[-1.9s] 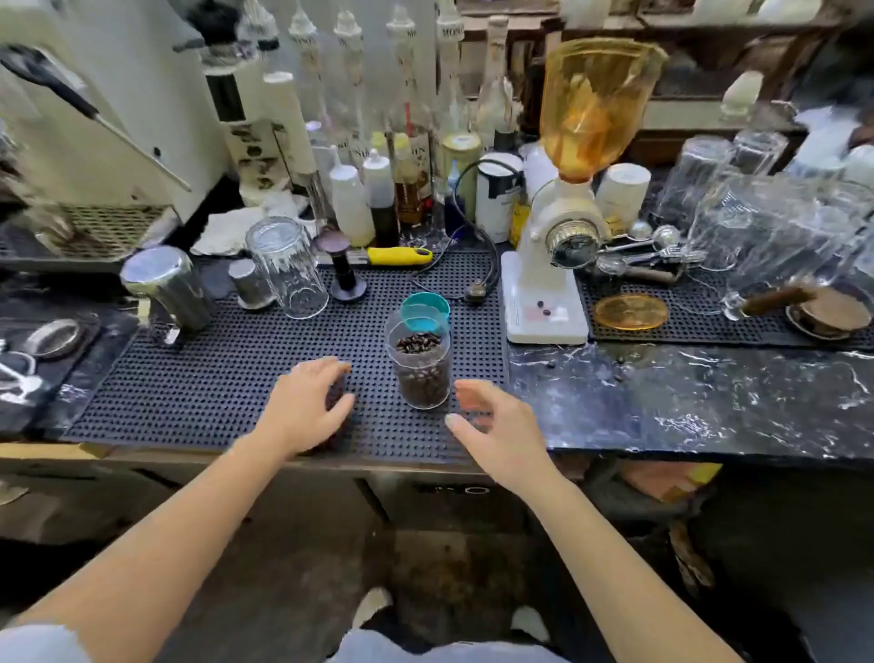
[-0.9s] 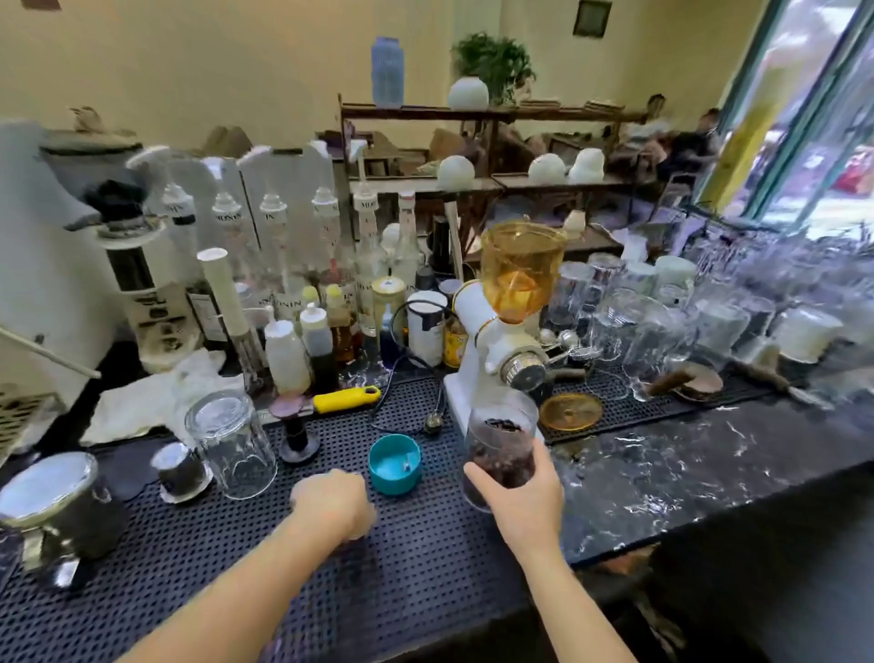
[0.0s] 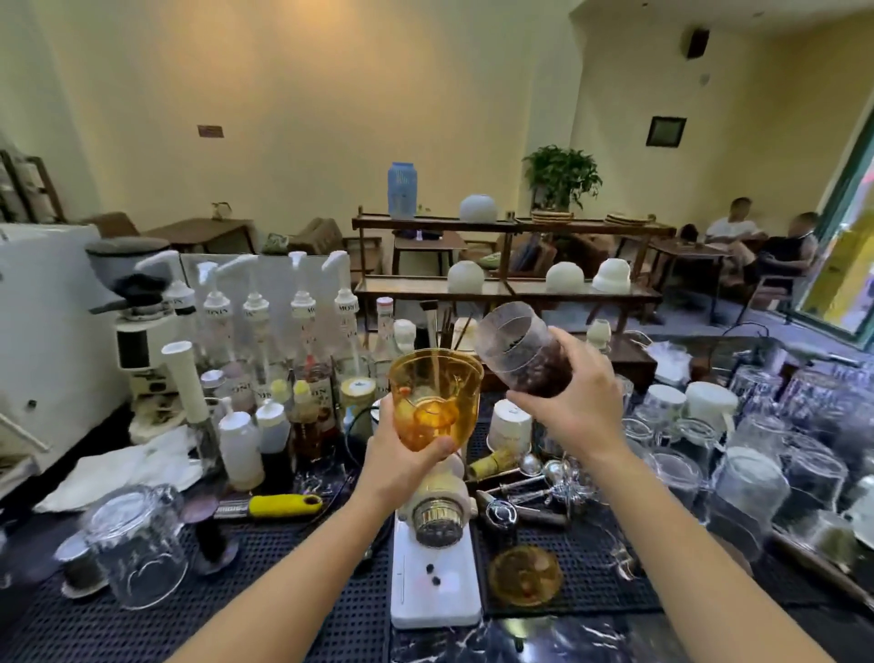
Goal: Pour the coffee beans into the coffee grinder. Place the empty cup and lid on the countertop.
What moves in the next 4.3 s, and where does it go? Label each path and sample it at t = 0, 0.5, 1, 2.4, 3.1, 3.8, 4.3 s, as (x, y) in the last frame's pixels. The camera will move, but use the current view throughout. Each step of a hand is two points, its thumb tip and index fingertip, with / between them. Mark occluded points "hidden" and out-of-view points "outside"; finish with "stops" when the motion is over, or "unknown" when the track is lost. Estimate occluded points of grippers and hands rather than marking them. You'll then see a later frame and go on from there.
clear plastic bean cup: (524, 351) (507, 337) (502, 333) (500, 333) (525, 380) (337, 509) (292, 444)
left hand: (458, 436)/(416, 388) (459, 438)/(415, 386) (455, 437)/(410, 384) (454, 438)/(410, 383) (455, 438)/(413, 384) outside/(235, 582) outside/(231, 589)
right hand: (506, 393)/(545, 330) (514, 365)/(529, 301) (515, 358)/(519, 294) (512, 354)/(514, 293) (507, 418)/(528, 363) (319, 554)/(349, 490) (268, 461)/(311, 436)

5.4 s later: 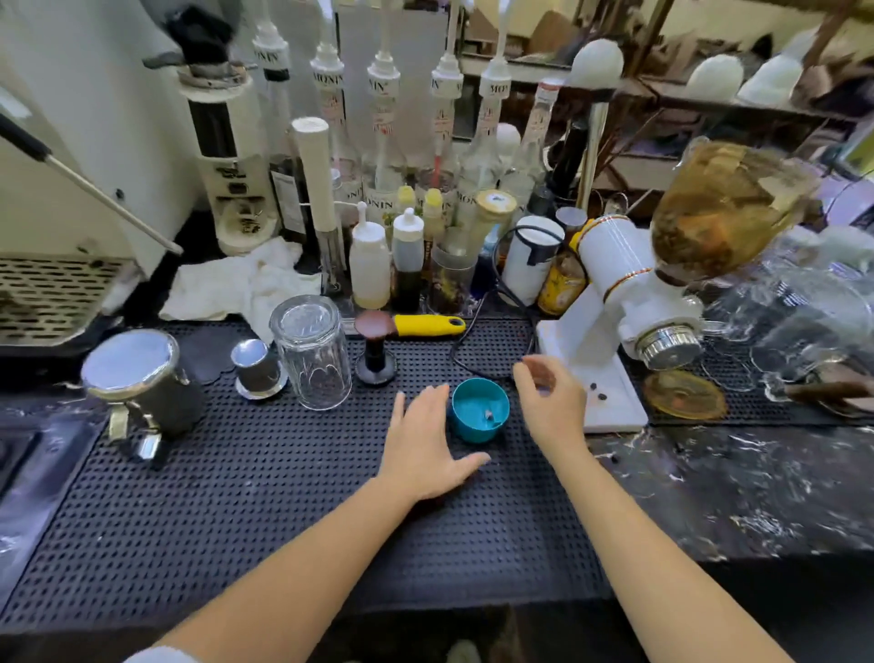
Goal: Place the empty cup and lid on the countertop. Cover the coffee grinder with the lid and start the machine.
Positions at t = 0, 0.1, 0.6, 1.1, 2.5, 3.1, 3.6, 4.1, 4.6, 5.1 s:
teal cup lid: (479, 409) (478, 409) (446, 325) (463, 215) (469, 244) (466, 252) (457, 238) stops
amber grinder hopper lid: (684, 395) (684, 395) (684, 395) (684, 395) (684, 395) (684, 395) (684, 395) (684, 397) outside (754, 166)
left hand: (488, 452)/(444, 383) (501, 446)/(455, 389) (464, 357)/(435, 304) (457, 235)/(483, 190) (499, 222)/(497, 199) (502, 226)/(496, 210) (732, 191)/(693, 186) (625, 223)/(667, 214) (690, 215)/(699, 221) (707, 214)/(693, 227)
right hand: (514, 366)/(517, 362) (518, 401)/(522, 391) (484, 456)/(499, 400) (466, 405)/(485, 388) (435, 274)/(471, 256) (447, 278)/(476, 264) (678, 419)/(671, 420) (713, 398)/(696, 411) outside (789, 199)/(781, 175)

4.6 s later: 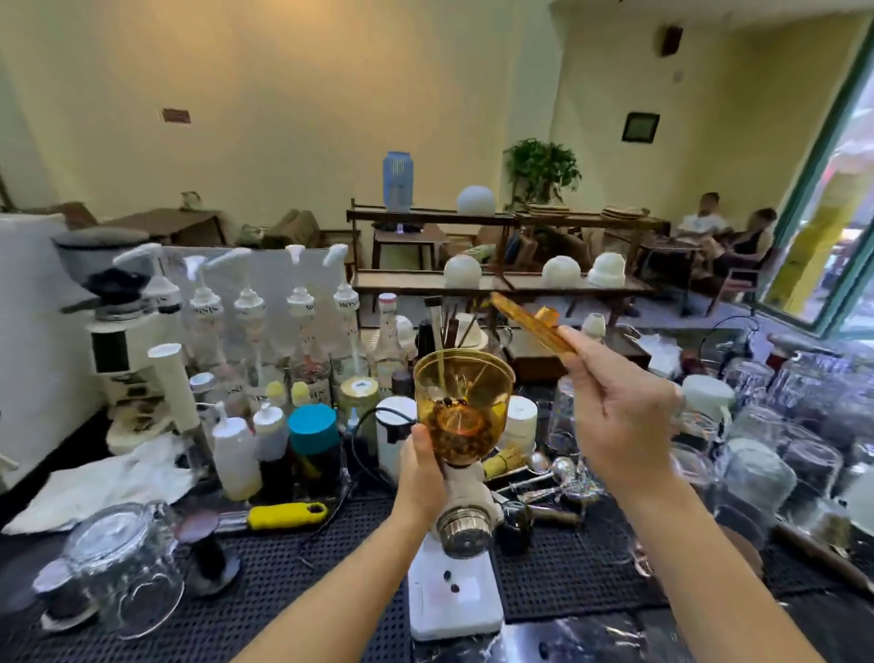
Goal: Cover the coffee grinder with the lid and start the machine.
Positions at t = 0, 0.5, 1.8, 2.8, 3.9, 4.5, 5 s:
amber grinder hopper lid: (533, 324) (459, 374) (453, 366) (453, 366) (453, 366) (453, 366) hidden
left hand: (425, 413)/(463, 410) (426, 414)/(463, 415) (444, 592)/(434, 603) (432, 583)/(436, 595) (425, 567)/(429, 584) (444, 584)/(435, 577) outside
right hand: (570, 352)/(567, 323) (466, 402)/(468, 382) (555, 554)/(553, 549) (567, 636)/(553, 641) (556, 617)/(560, 636) (591, 639)/outside outside

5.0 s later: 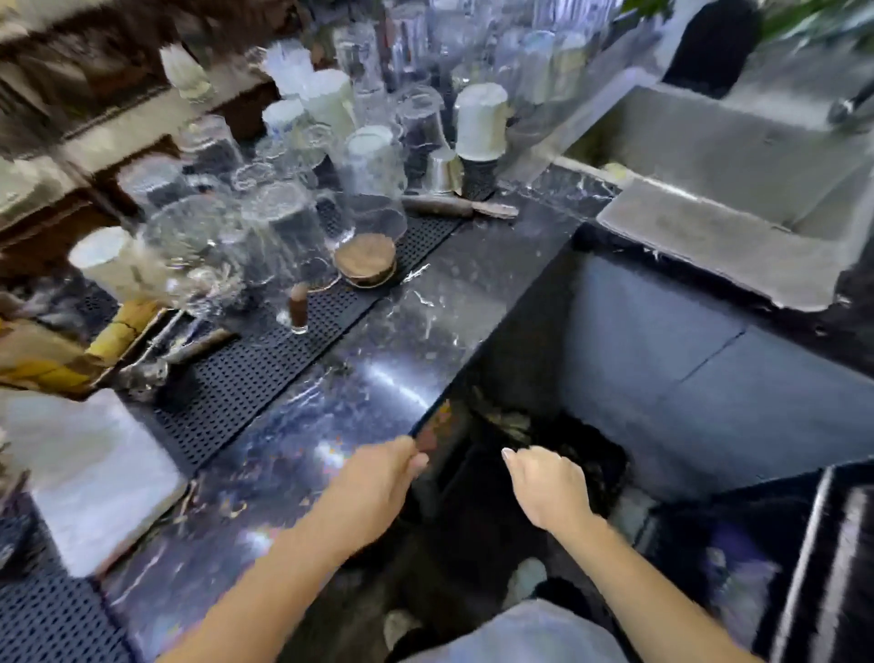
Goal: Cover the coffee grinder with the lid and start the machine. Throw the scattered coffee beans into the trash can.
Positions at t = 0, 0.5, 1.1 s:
left hand: (417, 458)/(400, 477) (560, 462)/(546, 466) (563, 490)/(546, 478)
right hand: (506, 446)/(517, 471) (588, 469)/(593, 491) (580, 482)/(578, 490)

